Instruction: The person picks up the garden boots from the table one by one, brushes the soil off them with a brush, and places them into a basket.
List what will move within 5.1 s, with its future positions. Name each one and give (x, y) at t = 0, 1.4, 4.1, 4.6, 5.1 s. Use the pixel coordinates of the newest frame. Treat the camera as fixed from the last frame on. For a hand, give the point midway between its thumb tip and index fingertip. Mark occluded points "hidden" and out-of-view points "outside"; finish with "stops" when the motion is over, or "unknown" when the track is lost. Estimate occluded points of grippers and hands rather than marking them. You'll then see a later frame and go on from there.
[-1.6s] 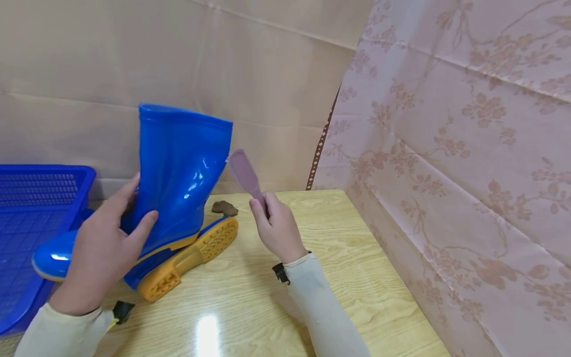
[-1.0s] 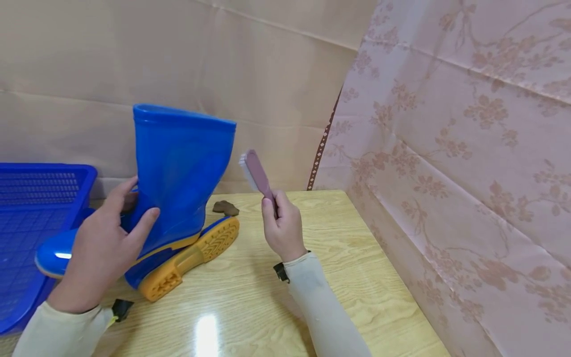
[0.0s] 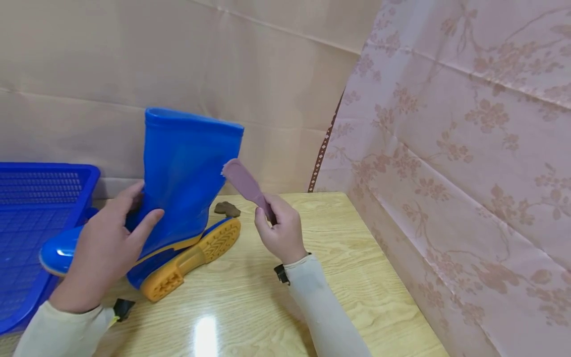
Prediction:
blue rubber boot with yellow sole: (173, 196) (165, 199) hidden hidden (6, 215)
mauve shoe brush: (248, 186) (266, 178) (256, 184) (253, 185) (247, 189)
right hand: (259, 205) (272, 200) (265, 204) (264, 205) (260, 208)

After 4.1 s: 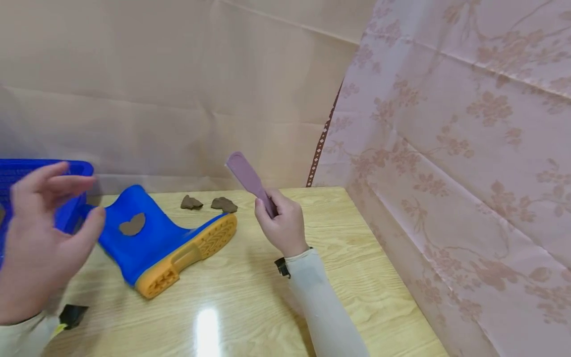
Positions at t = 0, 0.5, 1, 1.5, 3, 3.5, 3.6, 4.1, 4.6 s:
mauve shoe brush: (250, 179) (247, 181) (241, 184) (254, 187) (243, 193) (237, 199) stops
right hand: (259, 200) (258, 201) (254, 204) (263, 205) (256, 212) (252, 216) stops

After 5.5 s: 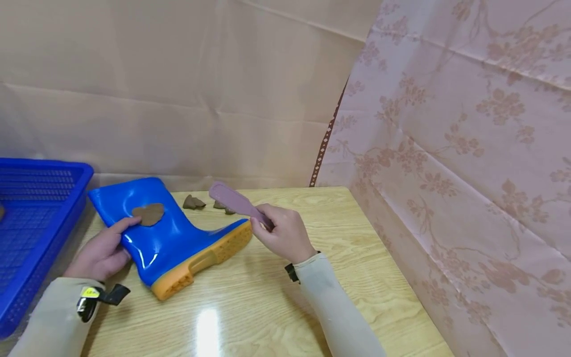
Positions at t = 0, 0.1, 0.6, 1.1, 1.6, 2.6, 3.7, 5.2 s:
blue rubber boot with yellow sole: (165, 236) (169, 236) (167, 218) (164, 213) (159, 219) (158, 223) stops
mauve shoe brush: (238, 202) (239, 202) (242, 200) (242, 201) (241, 202) (200, 217) stops
flat brown soil clump: (149, 214) (154, 214) (164, 198) (168, 206) (161, 216) (163, 223) stops
left hand: (133, 215) (140, 216) (141, 189) (155, 199) (154, 204) (158, 202) (148, 196) (157, 202)
right hand: (254, 218) (254, 217) (257, 216) (257, 216) (256, 217) (222, 225) stops

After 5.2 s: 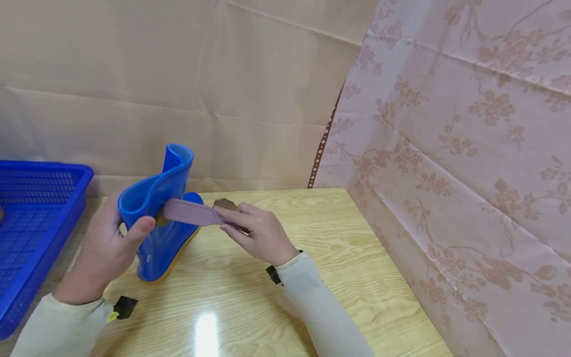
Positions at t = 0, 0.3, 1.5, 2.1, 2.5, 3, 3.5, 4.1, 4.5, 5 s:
blue rubber boot with yellow sole: (161, 217) (160, 217) (162, 216) (173, 216) stops
mauve shoe brush: (202, 215) (204, 212) (205, 217) (214, 217) (216, 217) (222, 216) (240, 223) (253, 210) (244, 211) (253, 193)
flat brown soil clump: (161, 218) (164, 217) (168, 220) (178, 221) (181, 222) (193, 218) (221, 228) (235, 215) (224, 218) (228, 219)
right hand: (219, 221) (221, 218) (221, 221) (230, 221) (233, 220) (238, 219) (251, 225) (263, 215) (258, 215) (266, 205)

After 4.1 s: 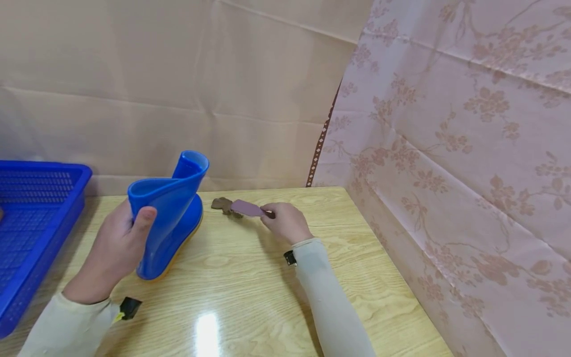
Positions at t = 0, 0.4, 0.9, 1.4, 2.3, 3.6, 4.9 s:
blue rubber boot with yellow sole: (168, 216) (167, 216) (166, 215) (168, 216) (124, 218) (165, 230) (164, 225)
mauve shoe brush: (251, 209) (241, 211) (251, 192) (260, 170) (260, 169) (254, 173) (246, 177)
flat brown soil clump: (233, 214) (221, 218) stops
left hand: (158, 195) (158, 195) (156, 195) (163, 204) (94, 192) unknown
right hand: (260, 214) (255, 214) (263, 204) (266, 193) (264, 191) (259, 194) (255, 194)

